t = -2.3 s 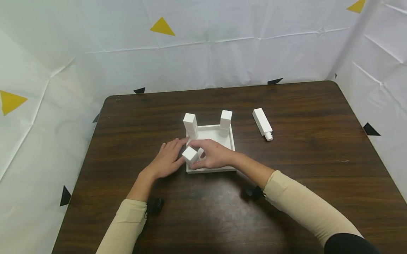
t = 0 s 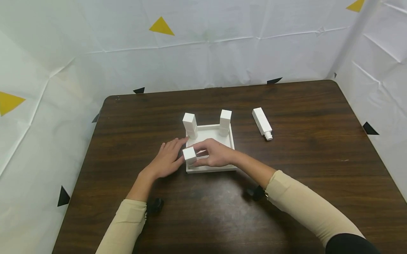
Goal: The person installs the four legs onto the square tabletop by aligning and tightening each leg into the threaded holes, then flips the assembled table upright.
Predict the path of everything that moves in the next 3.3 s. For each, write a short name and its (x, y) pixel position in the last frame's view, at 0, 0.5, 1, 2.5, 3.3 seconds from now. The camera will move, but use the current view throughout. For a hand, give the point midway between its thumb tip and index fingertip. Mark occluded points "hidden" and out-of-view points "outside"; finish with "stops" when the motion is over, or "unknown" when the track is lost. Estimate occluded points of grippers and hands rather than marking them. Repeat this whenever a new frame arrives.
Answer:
right hand: (193, 160) (192, 159) (190, 157) (192, 158) (236, 139)

